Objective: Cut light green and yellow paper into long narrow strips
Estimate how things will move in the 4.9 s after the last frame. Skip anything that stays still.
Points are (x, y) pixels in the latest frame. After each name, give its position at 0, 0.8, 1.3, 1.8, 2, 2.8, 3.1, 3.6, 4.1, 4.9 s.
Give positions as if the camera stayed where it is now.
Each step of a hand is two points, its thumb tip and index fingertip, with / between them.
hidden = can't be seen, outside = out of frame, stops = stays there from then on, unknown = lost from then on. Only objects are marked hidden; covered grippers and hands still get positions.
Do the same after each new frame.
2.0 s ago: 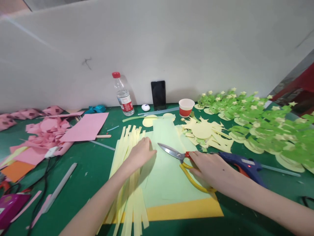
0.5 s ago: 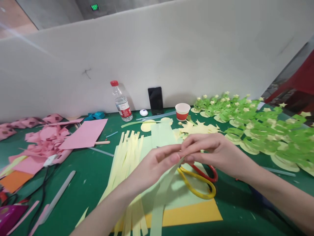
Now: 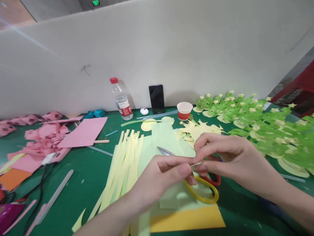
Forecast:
light green paper strip: (145, 220) (175, 180) (193, 172) (169, 210) (169, 210) (169, 204) (175, 190) (151, 229) (188, 178) (190, 179)
left hand: (197, 166)/(207, 169) (196, 178)/(200, 177) (194, 173)/(201, 184) (195, 175)/(199, 187) (194, 174)/(198, 187) (195, 171)/(197, 185) (191, 168)/(191, 178) (192, 180)/(191, 193) (183, 179)/(182, 191) (185, 182)/(183, 193)
right hand: (195, 163)/(195, 170) (198, 171)/(200, 178) (195, 171)/(200, 182) (197, 176)/(200, 185) (197, 176)/(199, 186) (196, 166)/(198, 173) (204, 154)/(209, 162) (194, 175)/(194, 184) (214, 168)/(218, 171) (208, 173)/(211, 178)

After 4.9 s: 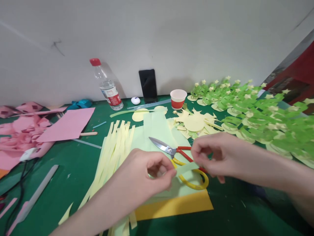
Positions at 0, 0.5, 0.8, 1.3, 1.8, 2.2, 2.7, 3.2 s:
light green paper strip: (180, 170) (177, 169) (181, 171) (173, 160) (183, 174) (185, 178) (184, 178) (187, 181)
left hand: (173, 174)/(171, 186) (178, 166)/(177, 181) (185, 181)/(185, 192) (177, 174)/(168, 178) (184, 180)/(179, 192) (186, 180)/(183, 200) (186, 181)/(177, 203) (185, 186)/(175, 204)
right hand: (198, 163)/(201, 169) (182, 165)/(191, 184) (188, 168)/(201, 188) (220, 145)/(256, 164) (190, 169)/(186, 177) (190, 168)/(195, 186) (203, 165)/(224, 186) (190, 176)/(196, 189)

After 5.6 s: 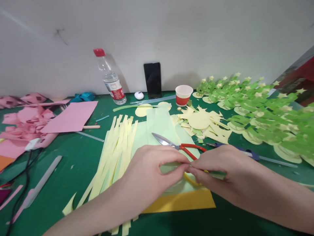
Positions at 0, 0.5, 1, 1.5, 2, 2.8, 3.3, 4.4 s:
light green paper strip: (189, 167) (204, 158) (188, 153) (187, 150) (197, 153) (189, 161) (183, 149) (194, 172)
left hand: (185, 167)/(191, 175) (153, 126)/(154, 129) (183, 152)/(190, 154) (170, 145)/(174, 148) (185, 157)/(190, 159) (181, 156)/(183, 167) (160, 142)/(162, 155) (190, 170)/(186, 178)
right hand: (193, 170)/(206, 190) (206, 160)/(221, 181) (194, 153)/(189, 163) (201, 153)/(199, 170) (193, 151)/(185, 156) (200, 163)/(197, 169) (207, 159)/(211, 162) (196, 172)/(197, 176)

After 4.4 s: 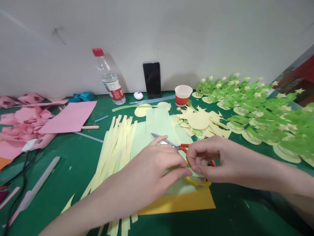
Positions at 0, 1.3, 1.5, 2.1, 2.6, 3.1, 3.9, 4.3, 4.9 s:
light green paper strip: (194, 172) (183, 166) (172, 158) (186, 170) (192, 174) (170, 156) (195, 171) (191, 166) (145, 133)
left hand: (190, 171)/(186, 179) (176, 156)/(168, 178) (158, 149)/(152, 167) (182, 168)/(174, 183) (184, 169)/(177, 185) (159, 149)/(154, 169) (185, 176)/(184, 186) (177, 168)/(179, 175) (137, 133)/(139, 143)
right hand: (197, 173)/(197, 177) (184, 173)/(195, 180) (201, 170)/(214, 174) (189, 167)/(189, 178) (197, 174)/(198, 180) (222, 154)/(233, 161) (195, 164)/(194, 176) (200, 163)/(197, 169) (220, 123)/(221, 130)

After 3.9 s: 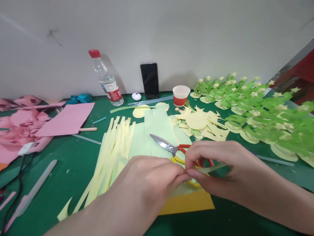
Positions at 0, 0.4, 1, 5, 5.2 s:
light green paper strip: (192, 172) (188, 167) (142, 136) hidden (187, 136)
left hand: (183, 178)/(182, 189) (175, 171)/(177, 177) (134, 136)/(136, 146) (146, 125)/(146, 126) (167, 134)/(169, 123)
right hand: (192, 165)/(191, 178) (197, 164)/(194, 171) (217, 123)/(218, 131) unknown

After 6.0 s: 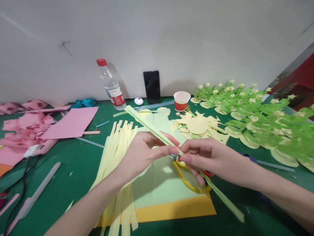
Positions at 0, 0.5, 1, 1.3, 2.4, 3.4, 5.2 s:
light green paper strip: (181, 153) (184, 154) (180, 154) (162, 130) (197, 152) (189, 155) (169, 160)
left hand: (179, 150)/(179, 148) (168, 147)/(181, 148) (177, 145)/(176, 154) (135, 107)/(133, 116) (186, 160)/(192, 154) (179, 155)/(186, 164) (166, 157)/(160, 172)
right hand: (174, 159)/(182, 166) (179, 152)/(185, 169) (177, 157)/(194, 175) (189, 149)/(203, 173) (185, 159)/(194, 184) (205, 148)/(196, 157) (214, 158)/(222, 173)

